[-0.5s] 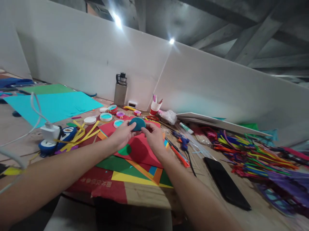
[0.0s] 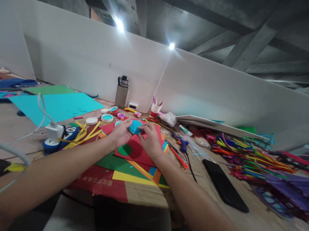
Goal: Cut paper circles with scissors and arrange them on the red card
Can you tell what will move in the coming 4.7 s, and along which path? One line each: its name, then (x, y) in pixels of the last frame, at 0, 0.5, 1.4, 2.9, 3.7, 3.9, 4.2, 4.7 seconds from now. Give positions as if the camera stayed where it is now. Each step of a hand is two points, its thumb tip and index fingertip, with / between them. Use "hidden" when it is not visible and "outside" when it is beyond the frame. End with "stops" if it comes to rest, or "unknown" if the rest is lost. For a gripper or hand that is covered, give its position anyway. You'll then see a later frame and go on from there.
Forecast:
large blue paper circle: (135, 127) (138, 128) (139, 131) (136, 124) (137, 124) (135, 122) (127, 116) (127, 116)
medium blue paper circle: hidden hidden hidden hidden hidden (141, 128) (143, 128) (132, 128)
small blue paper circles: hidden hidden hidden (146, 127) (148, 129) (150, 129) (152, 129) (139, 124)
left hand: (133, 119)/(136, 118) (137, 122)/(145, 122) (142, 130)/(144, 128) (133, 122)/(135, 120) (133, 123)/(138, 122) (132, 123)/(138, 122) (124, 116)/(130, 116) (124, 114)/(124, 114)
right hand: (139, 134)/(137, 129) (138, 135)/(142, 125) (136, 136)/(145, 129) (142, 130)/(144, 126) (144, 130)/(145, 127) (145, 130)/(147, 127) (147, 129)/(149, 128) (136, 128)/(137, 126)

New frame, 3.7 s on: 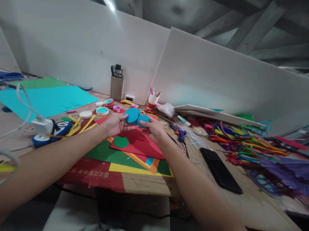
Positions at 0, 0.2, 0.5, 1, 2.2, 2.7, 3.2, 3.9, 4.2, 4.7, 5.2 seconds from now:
large blue paper circle: (132, 116) (131, 114) (122, 108) (122, 108) (124, 111) (124, 111) (122, 113) (129, 122) (130, 114) (128, 111) (129, 121)
medium blue paper circle: hidden (136, 120) (139, 120) (128, 121) (126, 136) (123, 140) (129, 135) (137, 119) (131, 113) (128, 111) (132, 117)
small blue paper circles: (144, 120) (146, 120) (149, 120) (135, 116) (129, 123) stops
green paper circle: (122, 142) (122, 142) (122, 142) (122, 142) (122, 142) (122, 142) (122, 142) (122, 142) (122, 142) (122, 144) (137, 118)
left hand: (128, 115)/(134, 113) (127, 115)/(133, 114) (118, 108)/(124, 108) (118, 106)/(119, 106) (121, 108)/(122, 108) (122, 108)/(122, 108) (122, 110)/(122, 108) (133, 117)/(132, 119) (131, 115)/(127, 115) (128, 113)/(124, 113) (131, 118)/(129, 120)
right hand: (139, 122)/(141, 119) (141, 121)/(143, 119) (144, 121)/(145, 119) (132, 120)/(133, 118) (129, 132)/(132, 132) (126, 136)/(130, 136) (132, 131)/(134, 131) (142, 118)/(143, 116) (135, 122)/(136, 122) (120, 149)/(122, 139) (140, 119)/(141, 122)

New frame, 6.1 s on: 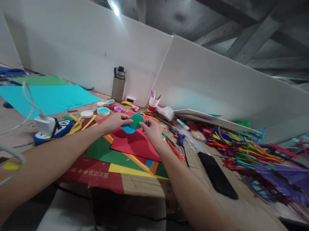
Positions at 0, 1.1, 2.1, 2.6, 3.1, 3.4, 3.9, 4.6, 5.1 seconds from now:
large blue paper circle: (129, 128) (128, 126) (122, 117) (123, 119) (120, 130) (120, 135) (121, 144) stops
medium blue paper circle: hidden (135, 117) (124, 137) (123, 140) (140, 128) (149, 139) (149, 139) (145, 139) (130, 115)
green paper circle: (137, 121) (136, 122) (122, 108) (124, 110) (127, 123) (128, 127) (129, 139) (128, 141) (128, 141)
white lid with turquoise inside: hidden hidden hidden hidden hidden (115, 117) (115, 117) (118, 118) (127, 115)
left hand: (135, 122)/(132, 125) (133, 117)/(133, 122) (125, 107)/(121, 112) (127, 109)/(124, 113) (131, 124)/(126, 126) (132, 128)/(124, 130) (131, 139)/(131, 135) (121, 123)/(117, 115) (132, 124)/(132, 111)
right hand: (139, 121)/(142, 125) (138, 123)/(142, 128) (128, 136)/(131, 133) (127, 140)/(128, 135) (142, 122)/(145, 126) (142, 124)/(145, 126) (145, 118)/(143, 128) (144, 145)/(144, 136) (127, 123)/(131, 110)

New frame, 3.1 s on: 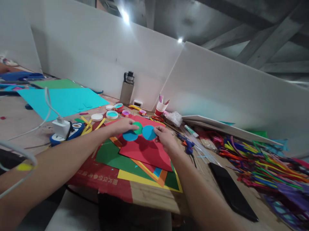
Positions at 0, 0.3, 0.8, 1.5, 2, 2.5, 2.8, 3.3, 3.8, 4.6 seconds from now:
large blue paper circle: (130, 135) (130, 139) (130, 148) stops
medium blue paper circle: (149, 133) (158, 145) (158, 145) (153, 145) (141, 121) (143, 122) (145, 123) (145, 123) (143, 123) (148, 141)
green paper circle: (137, 128) (138, 132) (138, 144) (137, 146) stops
white lid with turquoise inside: hidden (125, 122) (125, 122) (127, 122) (137, 120) (141, 121) (143, 121) (143, 121) (140, 123) (133, 119)
left hand: (141, 129)/(136, 131) (141, 134)/(133, 135) (140, 144)/(139, 140) (129, 127)/(126, 119) (141, 129)/(141, 116) (143, 131)/(145, 114) (143, 127)/(146, 116) (143, 121)/(146, 117) (138, 114)/(144, 116) (129, 110)/(135, 116)
right hand: (151, 127)/(154, 131) (151, 129)/(153, 132) (154, 123)/(151, 133) (153, 151)/(152, 142) (137, 128)/(141, 115) (140, 128)/(144, 115) (141, 127)/(146, 116) (142, 129)/(148, 114) (138, 130)/(144, 115) (143, 151)/(141, 132)

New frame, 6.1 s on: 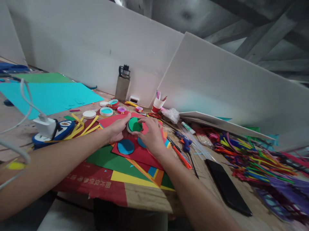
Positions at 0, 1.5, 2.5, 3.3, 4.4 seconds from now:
medium blue paper circle: (141, 141) (141, 141) (141, 141) (141, 141) (133, 119)
green paper circle: (136, 125) (138, 126) (137, 125) (148, 132) (147, 133)
white lid with turquoise inside: (133, 126) (136, 124) (132, 125) (123, 122) hidden
left hand: (132, 114)/(139, 122) (135, 116)/(142, 124) (133, 114)/(138, 122) (126, 116)/(119, 119) (134, 118)/(134, 116)
right hand: (134, 130)/(136, 123) (140, 131)/(140, 122) (143, 123)/(146, 123) (148, 135)/(148, 128) (154, 117)/(155, 114)

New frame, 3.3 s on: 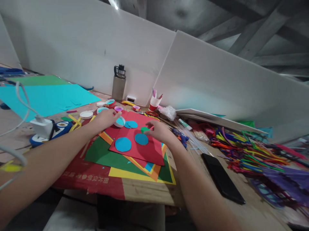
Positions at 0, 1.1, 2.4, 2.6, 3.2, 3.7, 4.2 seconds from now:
medium blue paper circle: (141, 139) (128, 117) (129, 125) (130, 126) (128, 124) (126, 112) (128, 115)
yellow-handled scissors: (152, 114) (152, 114) (152, 114) (152, 114) (153, 110) (149, 121) (148, 132)
left hand: (122, 115)/(116, 119) (131, 116)/(130, 115) (134, 125)/(131, 126) (133, 125)/(132, 127) (132, 123)/(132, 124) (131, 109)/(130, 108) (133, 112)/(131, 109)
right hand: (145, 133)/(145, 126) (150, 115)/(150, 112) (151, 116)/(145, 106) (150, 113)/(146, 105) (156, 108)/(157, 104) (142, 124)/(142, 112) (138, 129)/(141, 133)

